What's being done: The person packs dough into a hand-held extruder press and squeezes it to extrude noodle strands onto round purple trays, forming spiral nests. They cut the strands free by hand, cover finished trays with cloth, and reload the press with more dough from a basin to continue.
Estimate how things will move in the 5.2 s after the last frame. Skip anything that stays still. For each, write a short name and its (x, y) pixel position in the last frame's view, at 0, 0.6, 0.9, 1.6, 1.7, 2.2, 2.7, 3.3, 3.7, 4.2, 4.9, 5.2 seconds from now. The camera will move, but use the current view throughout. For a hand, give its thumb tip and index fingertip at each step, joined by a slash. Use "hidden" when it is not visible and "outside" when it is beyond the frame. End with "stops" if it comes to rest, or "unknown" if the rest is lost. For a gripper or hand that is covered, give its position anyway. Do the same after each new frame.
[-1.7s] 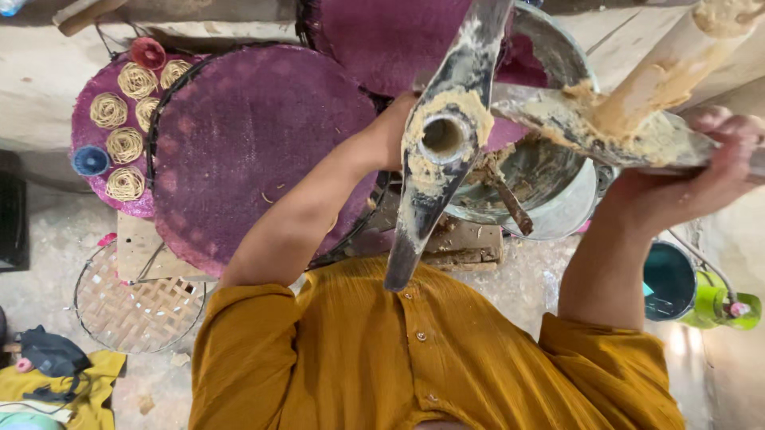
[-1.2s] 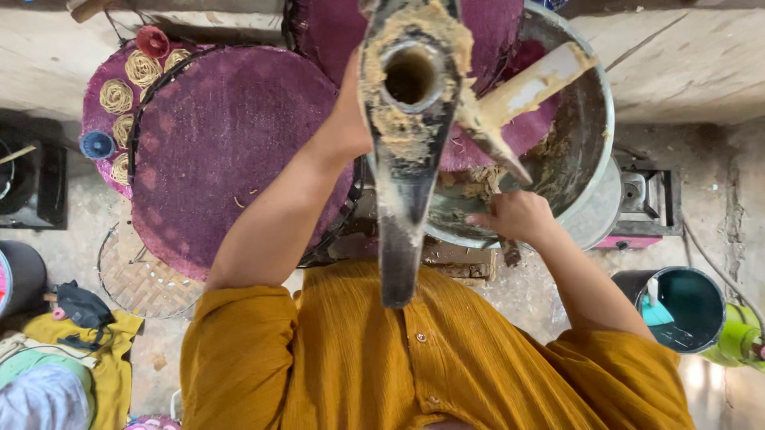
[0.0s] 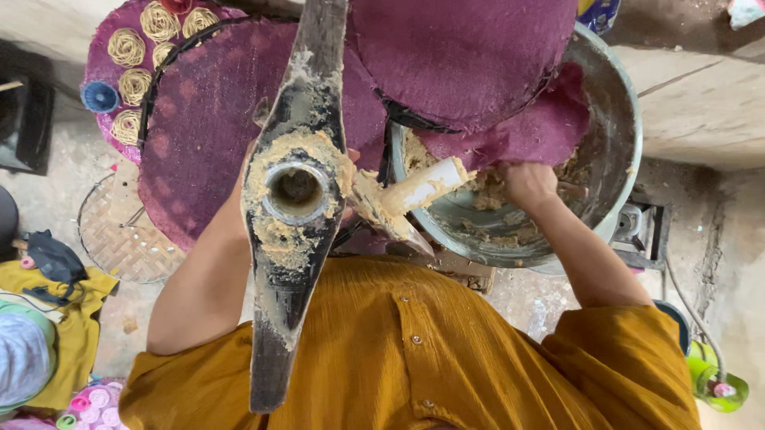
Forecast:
extruder barrel with dark wooden handles: (295, 190) (314, 186) (334, 183) (365, 170) (376, 164) (400, 164) (406, 161) (407, 136) (442, 153) (430, 121) (456, 123) (442, 96)
white plunger with wooden handles: (392, 203) (389, 201) (394, 202) (409, 199) (417, 197) (433, 195) (439, 193) (429, 188) (460, 195) (452, 172) (422, 188) (465, 164)
long wooden dough spatula: (552, 188) (499, 184) (490, 192) (517, 193) (516, 196) (498, 200) (484, 196) (578, 196) (587, 189) (617, 247) (613, 214) (594, 151)
left hand: (290, 139)/(331, 149) (331, 212)/(344, 150) (350, 215)/(362, 157) (378, 192)/(381, 148) (384, 184)/(387, 135) (404, 188)/(407, 136) (409, 182)/(413, 140) (415, 154)/(414, 122) (441, 162)/(444, 135) (422, 125)/(415, 111) (427, 128)/(426, 114) (439, 107)/(429, 93)
right hand: (511, 177)/(513, 180) (497, 193)/(498, 183) (480, 206)/(476, 197) (469, 189)/(473, 186) (470, 192)/(472, 193) (477, 202)/(473, 202) (470, 196)/(480, 198) (592, 207)/(579, 186) (582, 173)/(572, 133) (572, 181)/(591, 159) (523, 164)/(536, 146) (588, 135)/(608, 122)

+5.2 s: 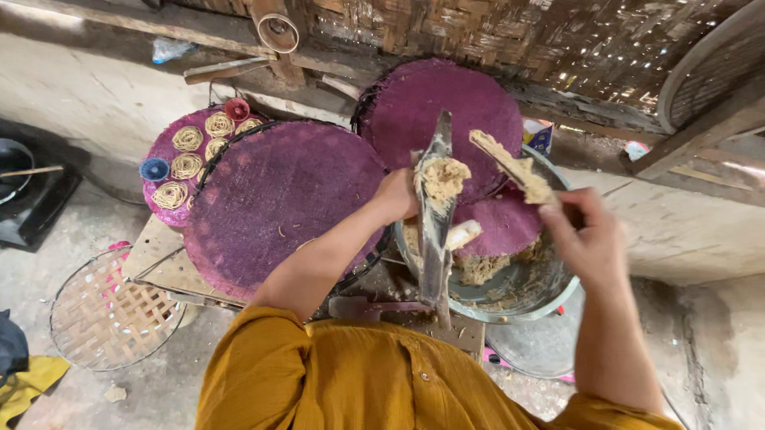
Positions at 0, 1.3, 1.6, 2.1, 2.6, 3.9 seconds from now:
extruder barrel with dark wooden handles: (435, 189) (439, 190) (459, 223) (438, 200) (455, 215) (453, 199)
white plunger with wooden handles: (454, 241) (454, 248) (423, 272) (453, 246) (424, 267) (469, 254)
long wooden dough spatula: (540, 191) (507, 250) (571, 235) (570, 225) (581, 224) (513, 219)
left hand: (433, 196)/(425, 187) (434, 197)/(427, 191) (441, 222)/(442, 214) (426, 209)/(423, 197) (435, 220)/(436, 206) (442, 204)/(434, 198)
right hand: (542, 207)/(554, 200) (508, 257)/(511, 252) (554, 241)/(567, 227) (539, 225)/(546, 214) (536, 226)/(532, 219) (513, 230)/(525, 230)

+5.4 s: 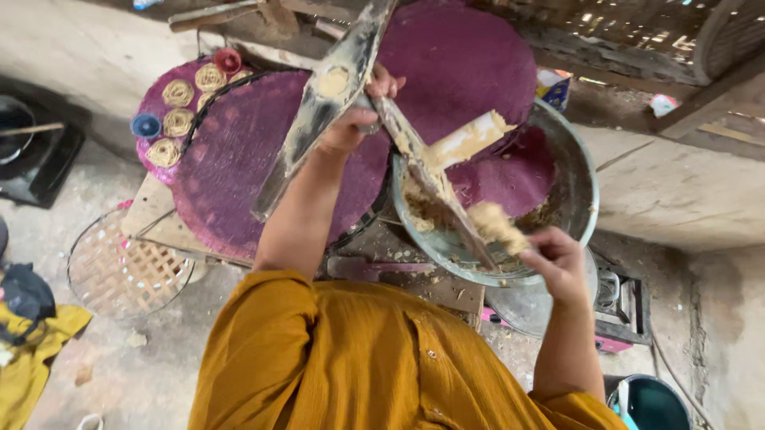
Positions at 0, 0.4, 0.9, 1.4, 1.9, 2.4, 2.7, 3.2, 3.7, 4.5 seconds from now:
extruder barrel with dark wooden handles: (335, 84) (278, 87) (298, 206) (336, 196) (292, 199) (297, 190) (298, 191) (319, 182) (319, 210) (361, 188)
white plunger with wooden handles: (433, 165) (413, 177) (440, 188) (346, 184) (325, 180) (328, 170) (327, 171) (352, 162) (363, 182) (393, 173)
long wooden dough spatula: (521, 245) hidden hidden hidden (166, 252) stops
left hand: (374, 118)/(374, 91) (353, 131)/(347, 93) (315, 235)/(313, 161) (336, 204)/(330, 186) (306, 215)/(301, 189) (309, 207)/(307, 183) (308, 207)/(306, 185) (320, 197)/(315, 182) (231, 91)/(288, 15) (255, 42)/(315, 22)
right hand: (523, 253)/(525, 245) (493, 229)/(452, 209) (447, 237)/(419, 151) (351, 235)/(340, 172) (352, 192)/(366, 154) (359, 230)/(340, 213) (383, 241)/(374, 227) (479, 240)/(488, 212) (428, 238)/(374, 235) (454, 230)/(445, 235)

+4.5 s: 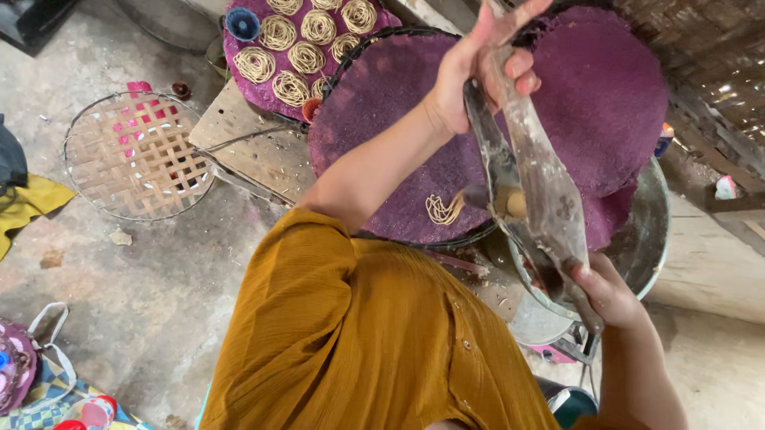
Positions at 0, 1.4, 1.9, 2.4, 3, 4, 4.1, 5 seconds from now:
extruder barrel with dark wooden handles: (502, 197) (478, 204) (445, 184) (432, 177) (432, 193) (448, 145) (454, 159) (451, 159)
white plunger with wooden handles: (547, 197) (524, 200) (480, 176) (473, 177) (462, 199) (480, 146) (488, 158) (477, 165)
left hand: (481, 10)/(545, 11) outside/(510, 24) (366, 5)/outside outside (376, 34)/(441, 38) outside outside outside/(456, 9)
right hand: (579, 268)/(541, 258) (561, 264)/(511, 257) (523, 233)/(499, 237) (516, 236)/(506, 238) (502, 255)/(490, 256) (521, 205)/(511, 224) (530, 215)/(519, 224) (504, 215)/(502, 207)

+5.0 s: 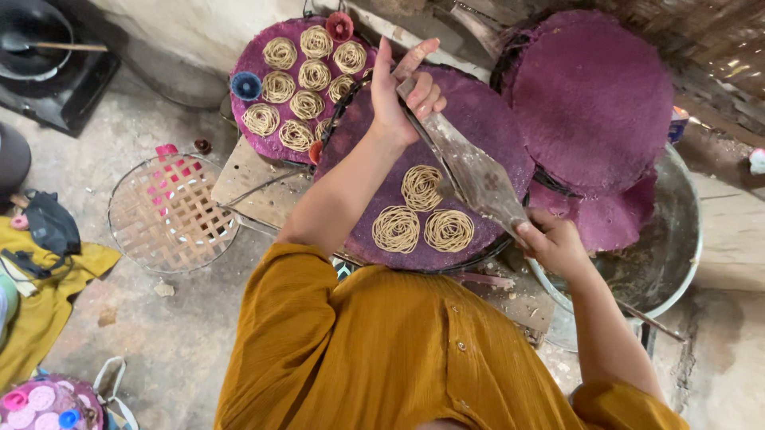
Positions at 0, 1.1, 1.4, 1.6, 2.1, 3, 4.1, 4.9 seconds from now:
extruder barrel with dark wooden handles: (455, 179) (646, 271) (609, 272) (578, 232) (570, 191) (532, 208) (458, 177) (571, 217)
white plunger with wooden handles: (482, 182) (654, 309) (728, 363) outside (679, 259) (625, 234) (536, 227) (517, 259)
long wooden dough spatula: (639, 315) (639, 315) (639, 315) (639, 315) (604, 313) (564, 273) (590, 294) outside
left hand: (380, 42)/(436, 42) (606, 260)/(600, 252) (587, 253)/(591, 251) (575, 253)/(586, 233) (601, 228)/(614, 203) (558, 234)/(583, 199) (494, 213)/(505, 174) (562, 222)/(564, 199)
right hand: (519, 225)/(516, 217) (654, 293)/(695, 281) outside outside (565, 288)/(572, 274) (533, 268)/(526, 250) (596, 303)/(578, 298) (732, 312)/(747, 267)

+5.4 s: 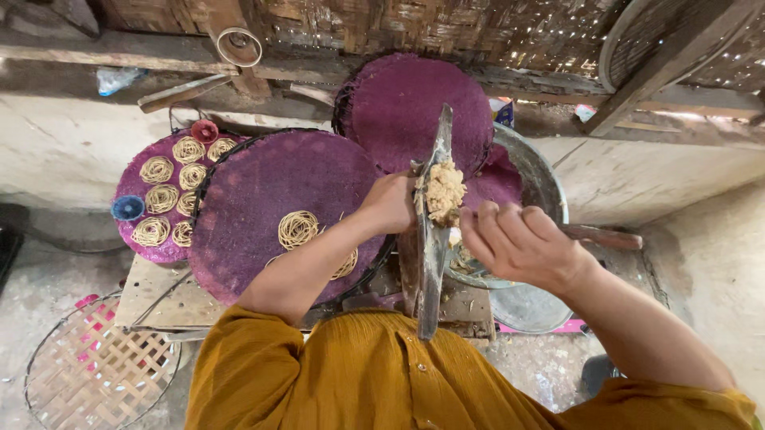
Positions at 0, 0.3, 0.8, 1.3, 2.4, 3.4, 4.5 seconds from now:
extruder barrel with dark wooden handles: (435, 205) (435, 197) (439, 194) (395, 167) (420, 165) (444, 187) (333, 118)
white plunger with wooden handles: (410, 265) (413, 257) (413, 257) (420, 235) (448, 227) (465, 236) (412, 215)
long wooden dough spatula: (544, 231) (576, 174) (551, 203) (507, 199) (541, 164) (518, 195) (542, 262)
left hand: (424, 203)/(423, 190) (418, 198)/(416, 184) (424, 199)/(423, 188) (414, 184)/(419, 157) (425, 175)/(422, 167) (434, 198)/(426, 174) (364, 155)/(367, 135)
right hand: (478, 210)/(475, 197) (563, 172)/(582, 173) (508, 203)/(507, 203) (508, 205)/(522, 195) (546, 188)/(556, 176) (508, 199)/(522, 192) (519, 245)/(532, 220)

